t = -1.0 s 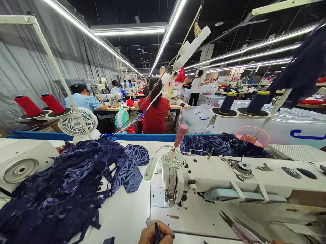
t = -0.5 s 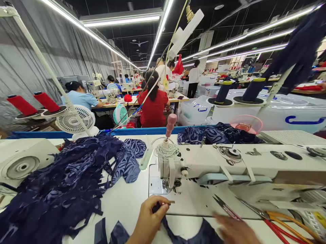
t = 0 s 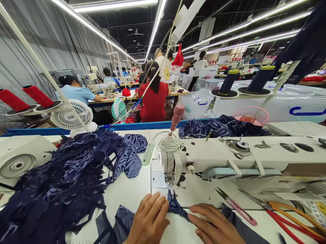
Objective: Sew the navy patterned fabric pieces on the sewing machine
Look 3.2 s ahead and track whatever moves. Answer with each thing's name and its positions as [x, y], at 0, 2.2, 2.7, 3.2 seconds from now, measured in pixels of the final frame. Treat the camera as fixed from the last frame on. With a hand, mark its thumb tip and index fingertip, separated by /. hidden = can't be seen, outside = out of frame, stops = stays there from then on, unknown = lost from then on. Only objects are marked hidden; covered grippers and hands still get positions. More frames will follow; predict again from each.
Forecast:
navy fabric bra band: [174, 205] [173, 208] [178, 216] [158, 216]
pink-handled thread snips: [237, 207] [237, 207] [232, 195] [228, 184]
left hand: [166, 215]/[168, 204] [174, 218]/[175, 217] [174, 224]/[176, 218] [132, 221]/[136, 212]
right hand: [202, 229]/[190, 217] [179, 217]/[175, 210] unknown

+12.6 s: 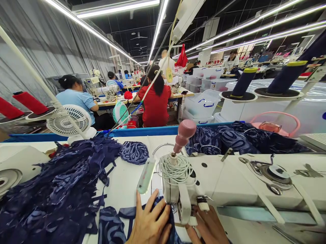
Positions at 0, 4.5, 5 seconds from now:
navy fabric bra band: [172, 232] [180, 233] [171, 227]
navy patterned bra cup: [160, 211] [152, 198] [154, 198]
left hand: [173, 221]/[172, 207] [159, 210]/[169, 211] [161, 217]/[170, 219]

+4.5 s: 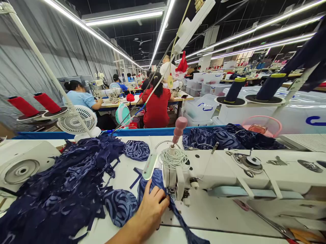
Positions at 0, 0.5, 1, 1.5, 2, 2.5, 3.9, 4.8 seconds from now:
navy fabric bra band: [178, 217] [171, 211] [171, 210] [171, 208] [172, 210] [173, 214] [168, 214] [168, 207]
navy patterned bra cup: [154, 188] [156, 188] [155, 184] [157, 184] [156, 181] [155, 180] [155, 179] [155, 175]
navy patterned bra cup: [121, 206] [121, 206] [121, 206] [121, 206] [121, 206] [135, 202] [132, 202] [138, 197]
left hand: [160, 199]/[168, 200] [162, 203]/[170, 205] [165, 199]/[172, 198] [164, 203]/[169, 205] [168, 201]/[173, 198] [161, 206]/[166, 210] [168, 204]/[172, 197] [161, 197]/[169, 197]

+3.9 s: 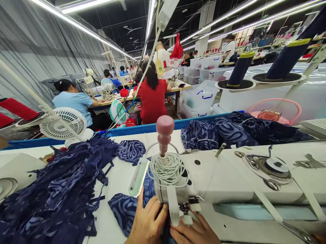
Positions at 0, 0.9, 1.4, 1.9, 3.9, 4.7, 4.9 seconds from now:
navy fabric bra band: [167, 229] [166, 220] [165, 227] [169, 217] [159, 215] [119, 218] [120, 215]
navy patterned bra cup: [150, 186] [150, 181] [149, 176] hidden hidden [150, 182] [150, 182]
navy patterned bra cup: [127, 211] [134, 205] [142, 201] [147, 202] [146, 193] [137, 195] [138, 203]
left hand: [166, 216]/[170, 206] [157, 207]/[167, 206] [157, 222]/[166, 218] [165, 223]/[170, 214] [153, 228]/[163, 221] [158, 216]/[166, 210] [163, 214]/[163, 217]

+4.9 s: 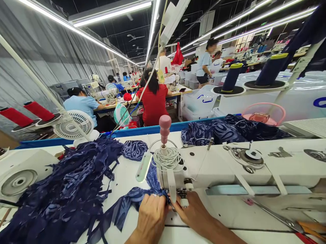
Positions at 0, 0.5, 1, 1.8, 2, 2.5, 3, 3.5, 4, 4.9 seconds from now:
navy patterned bra cup: [142, 196] [137, 196] [136, 195] [136, 192] [136, 192] [135, 192] [136, 190] [135, 190] [135, 190] [135, 188]
left hand: [165, 201]/[165, 205] [162, 197]/[166, 196] [161, 196]/[166, 198] [160, 199]/[168, 200] [160, 199]/[168, 198] [161, 194]/[165, 196] [164, 195]/[165, 199] [162, 195]/[167, 196] [162, 193]/[164, 197] [161, 197]/[169, 196]
right hand: [177, 196]/[173, 201] [177, 194]/[170, 198] [181, 198]/[176, 205] [178, 210]/[167, 200] [178, 209]/[167, 200] [176, 211]/[164, 199] [178, 210]/[166, 199] [178, 209]/[167, 201] [178, 205]/[168, 200] [180, 204]/[168, 198]

